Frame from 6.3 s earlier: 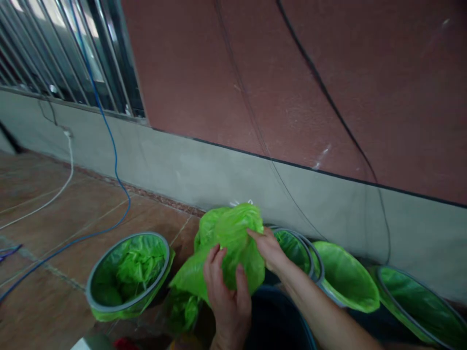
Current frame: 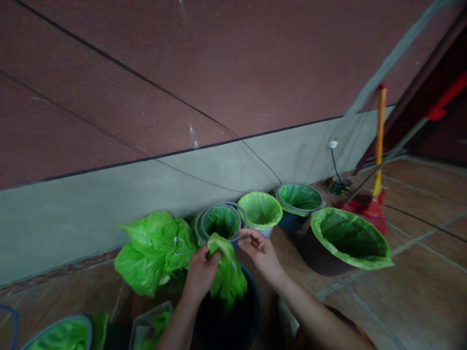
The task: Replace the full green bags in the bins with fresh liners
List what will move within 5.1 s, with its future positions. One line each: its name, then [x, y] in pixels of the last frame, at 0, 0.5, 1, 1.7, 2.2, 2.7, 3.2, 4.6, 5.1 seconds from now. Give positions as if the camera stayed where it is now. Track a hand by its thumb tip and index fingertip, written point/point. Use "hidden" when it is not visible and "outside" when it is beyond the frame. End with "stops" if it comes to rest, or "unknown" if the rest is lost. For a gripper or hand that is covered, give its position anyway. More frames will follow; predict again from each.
green bin liner: [227, 270] [230, 291] [227, 293] [230, 293] [231, 295] [230, 289] [231, 287] [210, 285] [212, 282]
left hand: [220, 251]/[224, 251] [219, 269]/[221, 264] [222, 277]/[221, 247] [220, 259]/[224, 256] [217, 263]/[222, 247] [213, 260]/[212, 242] [213, 265]/[220, 253] [195, 246]/[198, 245] [189, 248]/[191, 243]
right hand: [238, 244]/[239, 235] [236, 255]/[233, 259] [229, 259]/[231, 271] [226, 255]/[231, 266] [225, 256]/[235, 269] [226, 254]/[230, 268] [232, 244]/[233, 258] [219, 281]/[220, 252] [233, 269]/[226, 254]

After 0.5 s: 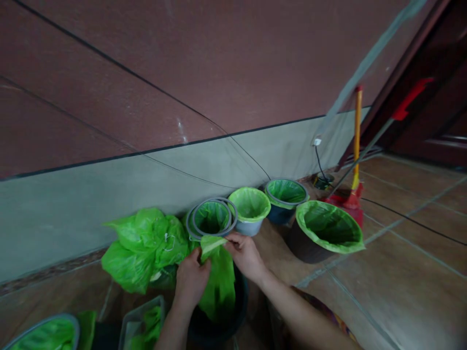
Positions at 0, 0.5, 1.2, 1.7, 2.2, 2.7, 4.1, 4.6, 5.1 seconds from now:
green bin liner: [217, 277] [213, 277] [216, 279] [218, 280] [217, 275] [218, 274] [198, 273] [200, 271] [203, 278]
left hand: [207, 259]/[209, 255] [209, 264]/[209, 238] [208, 249]/[212, 246] [205, 253]/[210, 237] [201, 251]/[200, 233] [201, 255]/[208, 244] [182, 236]/[186, 237] [178, 240]/[180, 236] [203, 243]/[202, 230]
right hand: [223, 244]/[220, 248] [215, 247]/[218, 258] [212, 243]/[218, 254] [211, 244]/[222, 257] [212, 242]/[216, 256] [219, 233]/[220, 248] [207, 270]/[208, 243] [221, 258]/[214, 245] [210, 249]/[205, 251]

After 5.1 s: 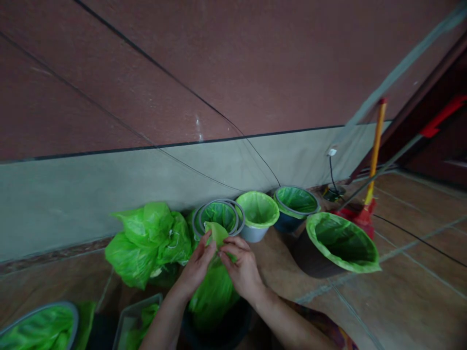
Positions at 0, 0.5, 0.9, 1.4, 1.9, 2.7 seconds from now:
green bin liner: [213, 282] [231, 258] [231, 287] [239, 304] outside outside
left hand: [215, 245]/[213, 231] [217, 282]/[223, 288] [187, 295]/[197, 297] [187, 342]/[194, 302] [216, 337]/[216, 284] [187, 301]/[196, 270]
right hand: [222, 252]/[217, 253] [268, 221]/[264, 225] [294, 217]/[290, 223] [294, 226]/[283, 229] [216, 337]/[204, 338] [234, 321]/[224, 316]

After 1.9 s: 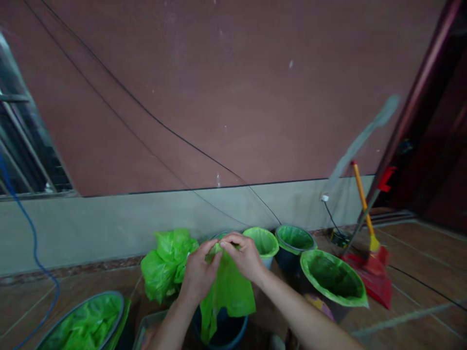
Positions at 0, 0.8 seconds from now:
green bin liner: [225, 290] [233, 296]
left hand: [221, 253]/[222, 244] [216, 233]/[217, 234]
right hand: [222, 244]/[218, 250] [227, 255]/[224, 254]

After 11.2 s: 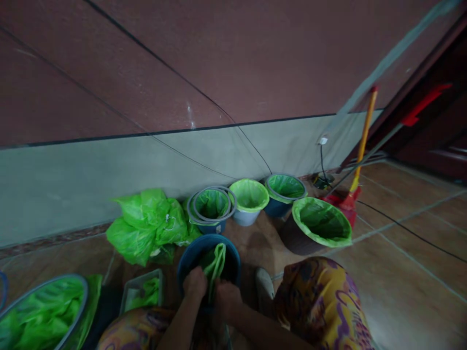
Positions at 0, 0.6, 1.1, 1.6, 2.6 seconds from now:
left hand: [203, 280]/[204, 277] [183, 261]/[185, 259] [207, 272]/[206, 268] [190, 284]/[186, 280] [173, 275]/[166, 266]
right hand: [219, 296]/[216, 287] [224, 270]/[217, 267] [222, 293]/[219, 284] [244, 265]/[243, 263] [230, 240]/[231, 236]

